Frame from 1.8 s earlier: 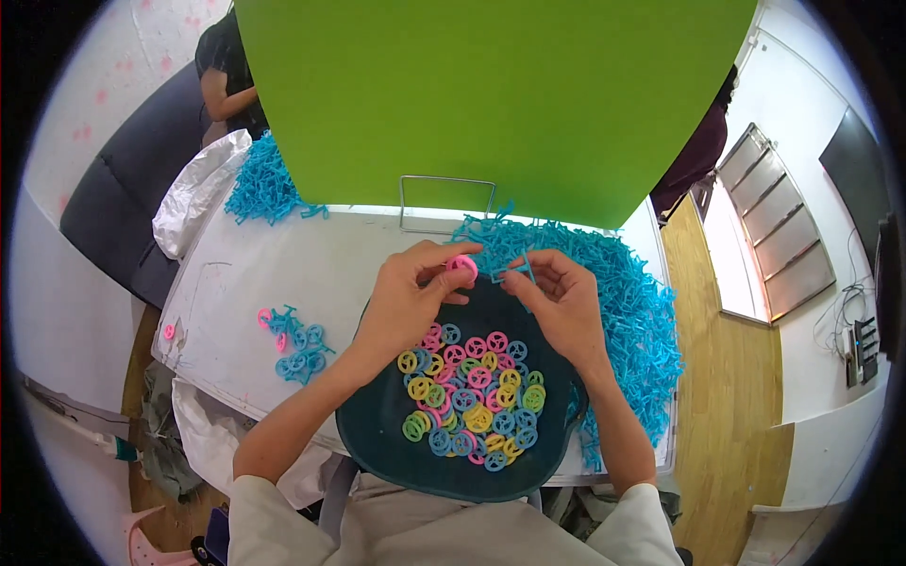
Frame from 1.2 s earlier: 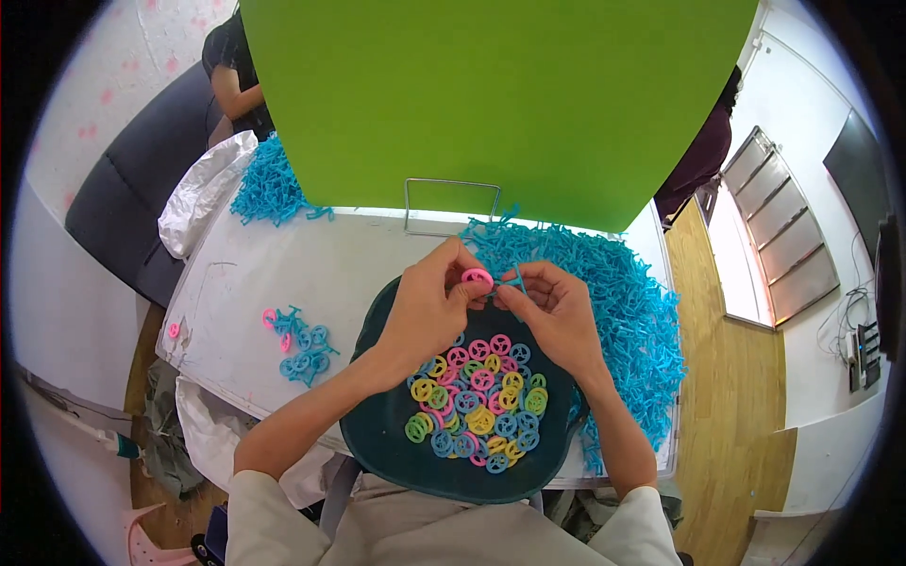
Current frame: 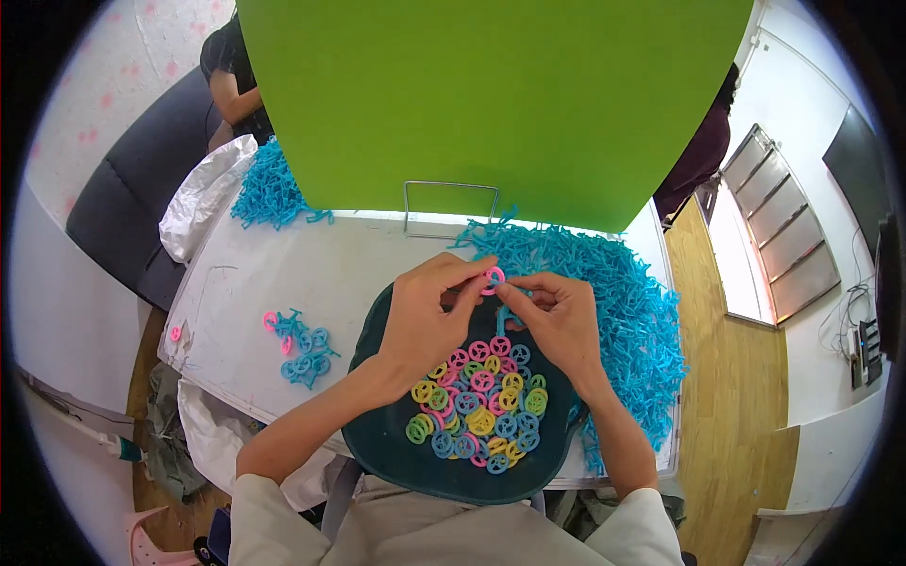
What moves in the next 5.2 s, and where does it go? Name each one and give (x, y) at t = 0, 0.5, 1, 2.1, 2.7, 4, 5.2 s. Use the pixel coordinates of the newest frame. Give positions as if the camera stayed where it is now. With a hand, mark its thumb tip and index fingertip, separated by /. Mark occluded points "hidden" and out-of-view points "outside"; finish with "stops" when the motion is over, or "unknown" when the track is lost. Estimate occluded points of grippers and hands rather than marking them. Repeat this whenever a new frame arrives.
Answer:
blue plastic toy bike frame: (503, 304) (491, 297) (488, 293) (502, 298) (505, 294) (524, 285) hidden
pink plastic wheel: (491, 280) (473, 280) (508, 311) hidden hidden (527, 315) hidden
pink plastic wheel: hidden hidden hidden (471, 292) (475, 286) (505, 282) hidden
left hand: (481, 280)/(493, 263) (469, 268)/(484, 264) (440, 336)/(440, 320) (475, 285)/(473, 289) (475, 279)/(474, 283) (489, 287)/(504, 268) (395, 297)/(408, 283)
right hand: (504, 292)/(504, 286) (508, 311)/(500, 275) (508, 296)/(505, 277) (514, 303)/(513, 288) (507, 301)/(511, 290) (524, 280)/(514, 283) (559, 278)/(559, 267)

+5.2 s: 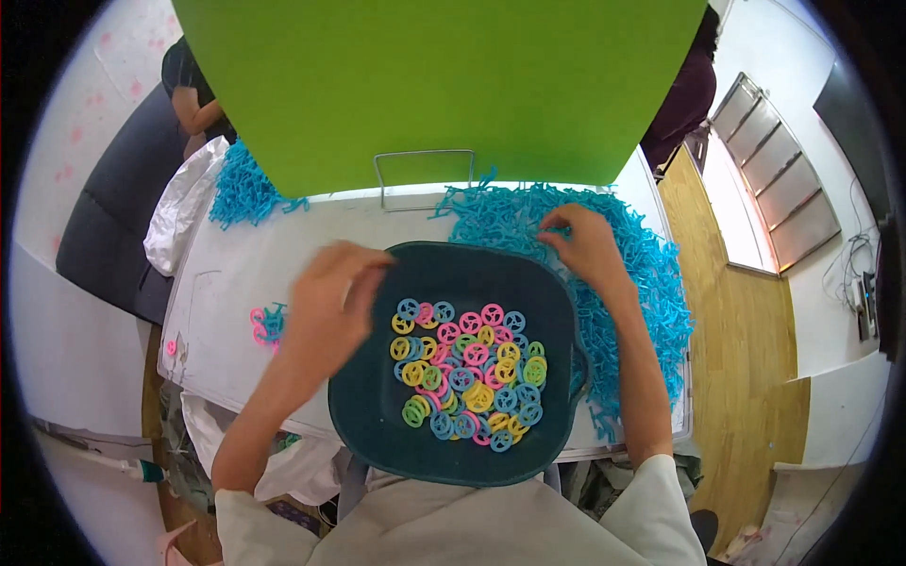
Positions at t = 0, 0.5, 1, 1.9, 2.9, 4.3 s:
blue plastic toy bike frame: hidden hidden (518, 265) (494, 251) (506, 239) (504, 225)
light blue plastic wheel: (443, 311) (458, 297) (474, 250) (454, 245) (472, 242) (494, 256)
left hand: (371, 277)/(384, 260) (458, 303)/(462, 282) (482, 249)/(483, 242) (457, 243)/(459, 239) (459, 238)/(476, 218) (459, 266)/(466, 246)
right hand: (549, 237)/(548, 226) (562, 192)/(563, 185) (494, 283)/(499, 236) (492, 266)/(494, 243) (495, 255)/(497, 245) (512, 226)/(497, 201)

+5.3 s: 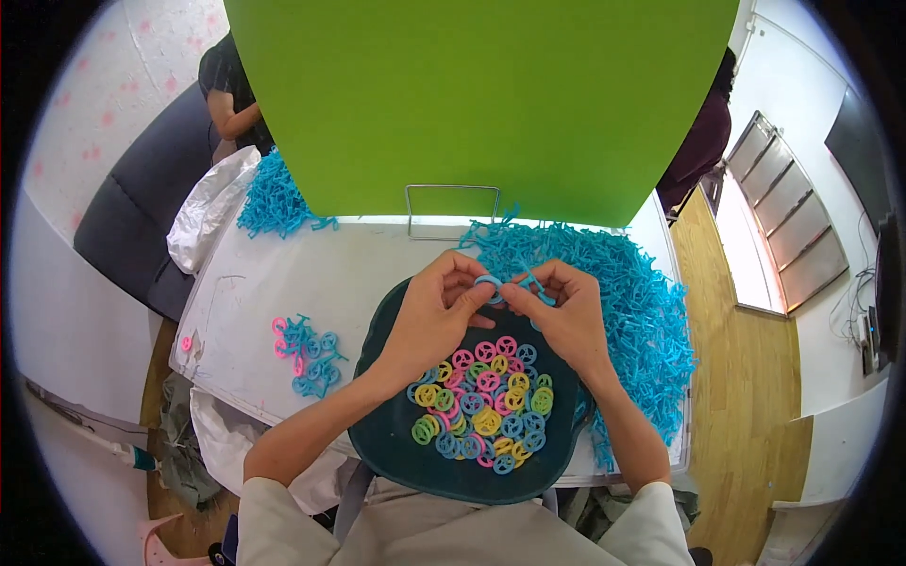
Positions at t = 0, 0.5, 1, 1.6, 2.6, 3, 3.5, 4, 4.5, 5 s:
blue plastic toy bike frame: (532, 286) (524, 284) (515, 296) (457, 278) hidden hidden hidden hidden hidden hidden
light blue plastic wheel: (521, 308) (526, 318) (515, 323) (460, 314) hidden hidden hidden hidden hidden hidden
light blue plastic wheel: (487, 289) (487, 275) (495, 276) (439, 270) hidden hidden hidden hidden hidden hidden
blue plastic toy bike frame: hidden hidden hidden hidden hidden (532, 281) (511, 288) (518, 282) (526, 282) (523, 264)
pink plastic wheel: hidden hidden hidden hidden hidden (476, 261) (478, 274) (486, 278) (502, 279) (500, 265)
left hand: (491, 286)/(487, 276) (486, 273)/(482, 267) (487, 274)/(495, 260) (427, 253)/(439, 248) (448, 347)/(464, 332) (480, 258)/(475, 260) (483, 272)/(481, 269) (488, 277)/(495, 273) (485, 278)/(506, 262) (486, 272)/(498, 255)
right hand: (508, 292)/(515, 286) (509, 291)/(513, 266) (516, 279)/(517, 276) (527, 289)/(518, 275) (575, 246)/(575, 241) (531, 276)/(534, 265) (513, 297)/(509, 284) (510, 290)/(509, 284) (525, 281)/(511, 285) (529, 262)/(530, 255)

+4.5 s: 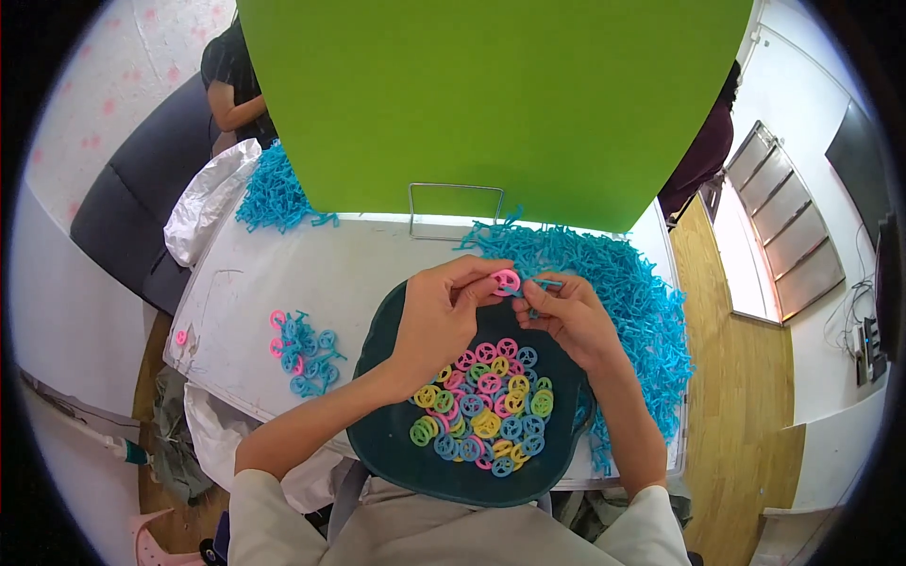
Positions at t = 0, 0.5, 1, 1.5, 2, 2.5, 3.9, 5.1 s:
blue plastic toy bike frame: (529, 286) (527, 267) (561, 253) (551, 271) (532, 282) (535, 284) (511, 300) (322, 325)
pink plastic wheel: (505, 282) (503, 268) (570, 304) (566, 292) (553, 296) (551, 298) (504, 324) hidden
pink plastic wheel: hidden hidden hidden (484, 289) (493, 277) (497, 286) (505, 274) hidden
left hand: (489, 280)/(510, 265) (490, 274)/(502, 257) (467, 328)/(475, 321) (484, 298)/(476, 286) (493, 270)/(494, 268) (503, 280)/(497, 276) (498, 274)/(504, 259) (469, 352)/(475, 335)
right hand: (528, 285)/(514, 288) (533, 265)/(533, 258) (557, 257)/(539, 238) (529, 272)/(525, 262) (521, 291)/(517, 268) (512, 294)/(515, 278) (518, 285)/(518, 279) (572, 257)/(579, 249)

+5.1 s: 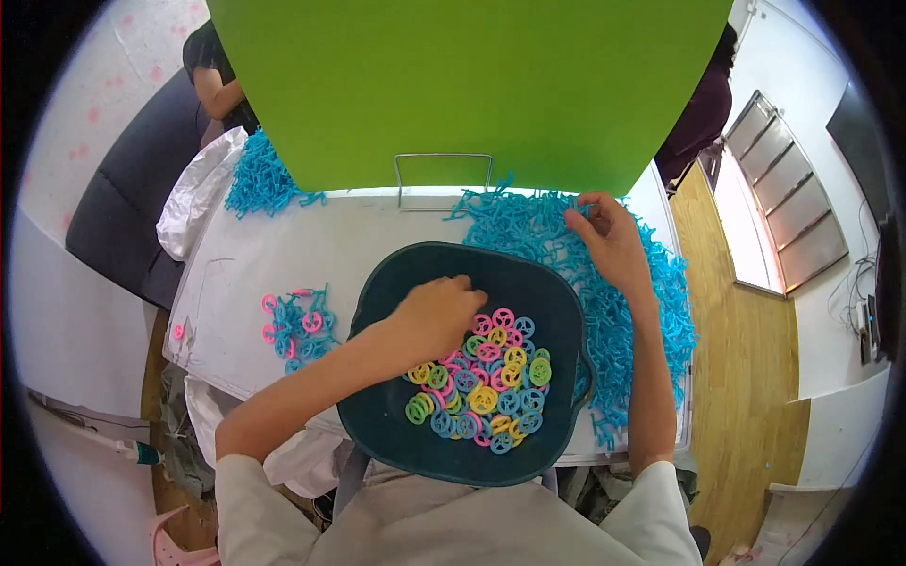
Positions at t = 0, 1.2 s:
left hand: (467, 324)/(473, 307) (479, 246)/(479, 246)
right hand: (571, 223)/(578, 215) (512, 269)/(508, 244)

